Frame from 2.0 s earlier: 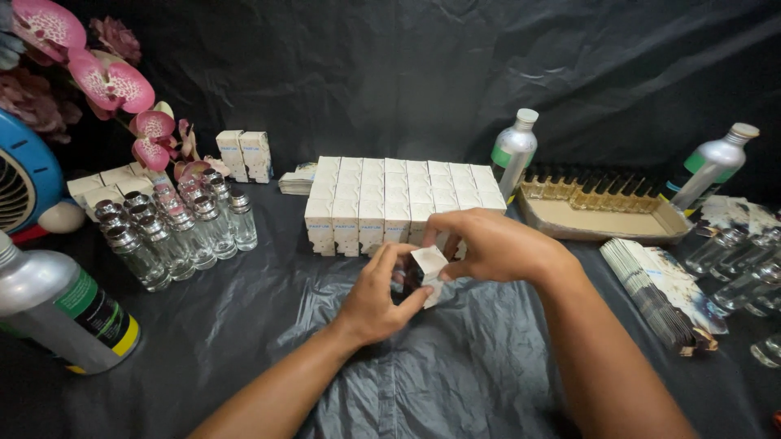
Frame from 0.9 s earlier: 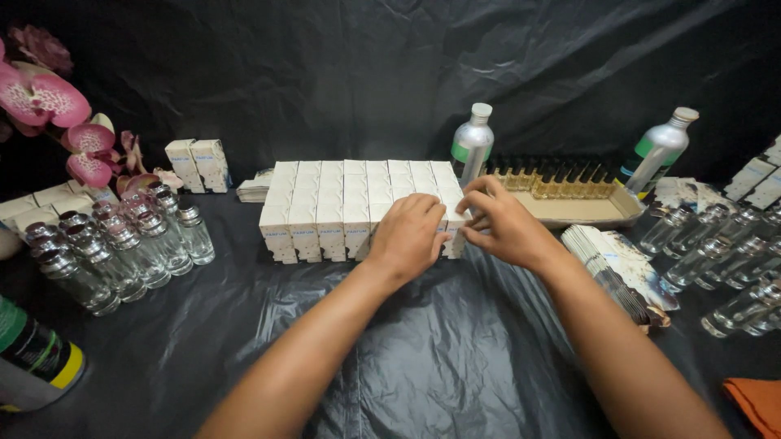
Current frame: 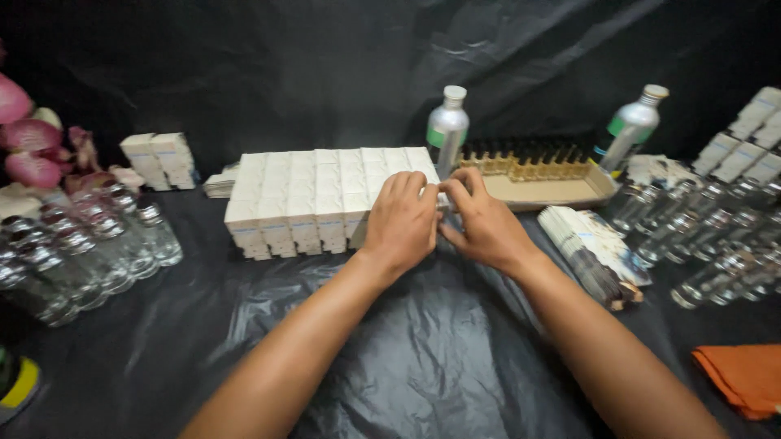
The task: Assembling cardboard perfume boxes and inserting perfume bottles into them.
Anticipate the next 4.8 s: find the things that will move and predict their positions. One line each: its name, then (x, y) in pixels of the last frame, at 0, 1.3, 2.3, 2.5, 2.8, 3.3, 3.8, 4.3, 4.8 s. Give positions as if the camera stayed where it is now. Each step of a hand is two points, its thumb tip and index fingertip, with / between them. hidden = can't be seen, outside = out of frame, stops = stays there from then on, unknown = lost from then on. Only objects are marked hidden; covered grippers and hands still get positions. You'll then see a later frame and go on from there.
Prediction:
assembled white perfume box: (444, 210) (433, 223) stops
stack of flat printed cartons: (593, 254) (603, 252) (553, 259) (553, 261) (551, 260) (560, 272) (555, 253) stops
printed folding perfume carton: hidden (594, 240) (556, 251) (556, 252) (557, 252) (564, 236) (535, 188) (448, 212) (391, 194)
left hand: (438, 215)/(430, 198) (584, 238)/(558, 234) (553, 246)/(515, 237) (556, 248)/(516, 238) (554, 250)/(515, 238) (563, 237)/(518, 230) (591, 217)/(530, 185) (468, 209)/(454, 196) (405, 179)/(398, 164)
right hand: (442, 227)/(438, 192) (583, 240)/(609, 239) (545, 247)/(563, 240) (550, 247)/(566, 238) (558, 245)/(570, 239) (582, 217)/(582, 220) (539, 191)/(543, 162) (450, 194)/(470, 138) (409, 224)/(420, 205)

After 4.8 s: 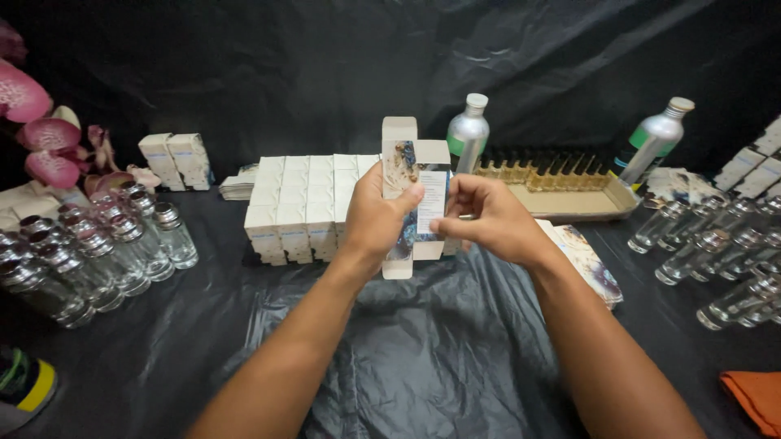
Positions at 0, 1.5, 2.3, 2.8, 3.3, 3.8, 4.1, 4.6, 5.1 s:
printed folding perfume carton: (414, 199) (406, 206) (412, 226) (407, 226) (399, 202) (407, 212) (399, 203) (385, 200) (347, 205)
left hand: (429, 185)/(422, 168) (416, 197)/(417, 170) (412, 213)/(399, 175) (415, 234)/(413, 212) (416, 186)/(407, 197) (421, 192)/(413, 201) (407, 181)/(403, 194) (394, 179)/(388, 190) (357, 179)/(352, 194)
right hand: (431, 229)/(442, 210) (425, 222)/(433, 214) (435, 227)/(432, 194) (444, 177)/(454, 149) (409, 221)/(418, 214) (429, 194)/(436, 193) (415, 247)/(420, 235) (402, 189)/(408, 188) (368, 172)/(376, 180)

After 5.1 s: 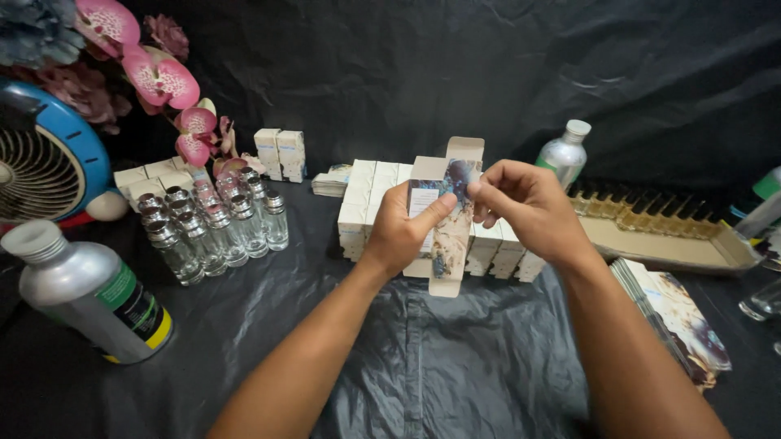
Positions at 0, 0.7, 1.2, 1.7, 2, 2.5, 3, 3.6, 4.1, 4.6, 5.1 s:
printed folding perfume carton: (443, 217) (451, 217) (457, 233) (469, 250) (474, 250) stops
left hand: (459, 194)/(451, 208) (471, 210)/(456, 199) (473, 238)/(454, 212) (487, 260)/(471, 232) (488, 260)/(472, 233) (487, 262)/(460, 216) (488, 266)/(459, 218) stops
right hand: (468, 188)/(475, 197) (469, 218)/(459, 221) (502, 164)/(479, 176) (481, 174)/(475, 192) (475, 189)/(472, 188) (479, 192)/(475, 187) (479, 192)/(470, 188) (474, 192)/(472, 190) (479, 195)/(473, 189) (483, 195)/(473, 187) (487, 196)/(471, 189)

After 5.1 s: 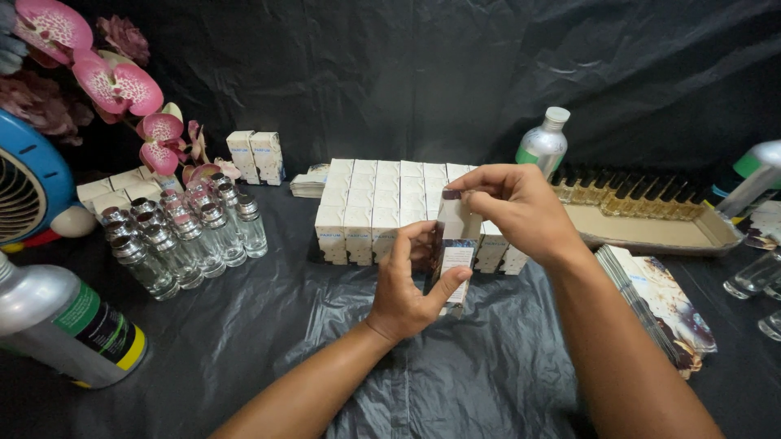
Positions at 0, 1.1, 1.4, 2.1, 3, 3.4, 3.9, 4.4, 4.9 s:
printed folding perfume carton: (453, 257) (455, 258) (455, 258) (453, 251) (446, 254) (442, 249) (455, 219) (513, 238) (595, 262)
left hand: (467, 271)/(434, 225) (466, 271)/(435, 225) (466, 272)/(432, 221) (463, 264)/(442, 205) (456, 255)/(425, 207) (458, 245)/(436, 209) (440, 235)/(414, 189) (528, 284)/(501, 234) (598, 293)/(576, 259)
right hand: (462, 196)/(447, 189) (464, 204)/(448, 191) (462, 191)/(452, 187) (454, 218)/(448, 198) (452, 219)/(452, 212) (449, 242)/(445, 203) (468, 221)/(487, 138) (516, 256)/(521, 171) (644, 183)/(645, 189)

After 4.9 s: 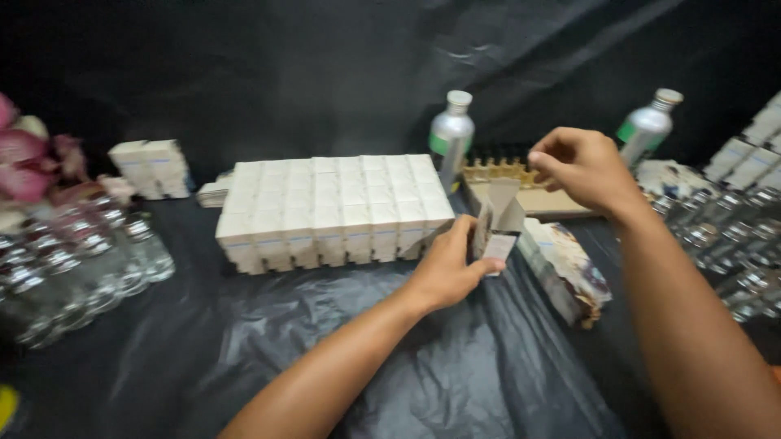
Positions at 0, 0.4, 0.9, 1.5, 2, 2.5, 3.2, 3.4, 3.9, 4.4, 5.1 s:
printed folding perfume carton: (497, 234) (498, 228) (502, 225) (481, 243) (364, 262) (344, 274) stops
small amber perfume bottle with black cap: (516, 176) (516, 176) (522, 179) (510, 118) (359, 224) hidden hidden hidden hidden hidden hidden
left hand: (501, 263)/(481, 234) (507, 242)/(485, 214) (511, 235)/(494, 208) (483, 265)/(476, 234) (371, 278)/(362, 246) (356, 289)/(342, 257) (351, 290)/(318, 236) (350, 287)/(323, 241) (348, 288)/(325, 243) (351, 286)/(351, 248) (349, 288)/(352, 247)
right hand: (531, 156)/(533, 161) (536, 171)/(527, 159) (532, 171)/(524, 161) (534, 95)/(529, 87) (364, 202)/(352, 198) (339, 256)/(338, 255) (362, 228)/(364, 218) (354, 267)/(347, 246) (343, 252)/(337, 239) (348, 224)/(339, 202) (328, 222)/(329, 224)

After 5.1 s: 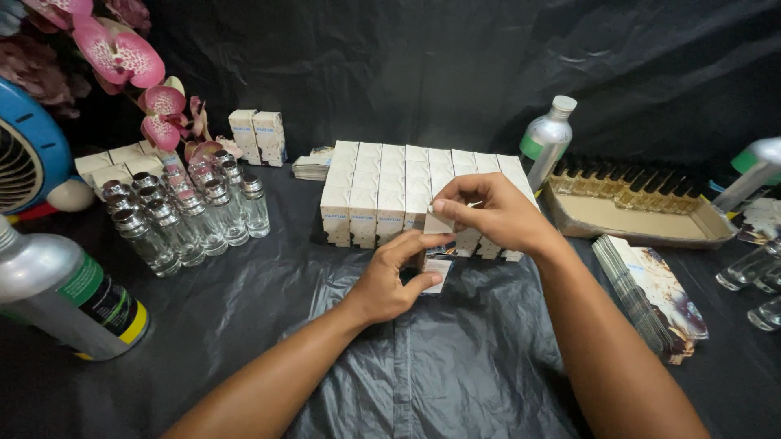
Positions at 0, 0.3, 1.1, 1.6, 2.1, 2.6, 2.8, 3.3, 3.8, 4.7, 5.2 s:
left hand: (443, 273)/(454, 234) (444, 274)/(455, 235) (443, 274)/(450, 237) (441, 276)/(450, 239) (442, 275)/(449, 240) (441, 276)/(449, 241) (442, 275)/(449, 241) (442, 276)/(449, 240) (443, 276)/(449, 241) (442, 276)/(443, 239) (441, 276)/(421, 242)
right hand: (434, 207)/(432, 209) (433, 211)/(432, 211) (442, 215)/(438, 212) (443, 215)/(439, 212) (448, 213)/(439, 210) (448, 213)/(439, 210) (435, 212)/(436, 211) (440, 213)/(435, 211) (449, 213)/(439, 209) (439, 232)/(436, 217) (439, 250)/(439, 242)

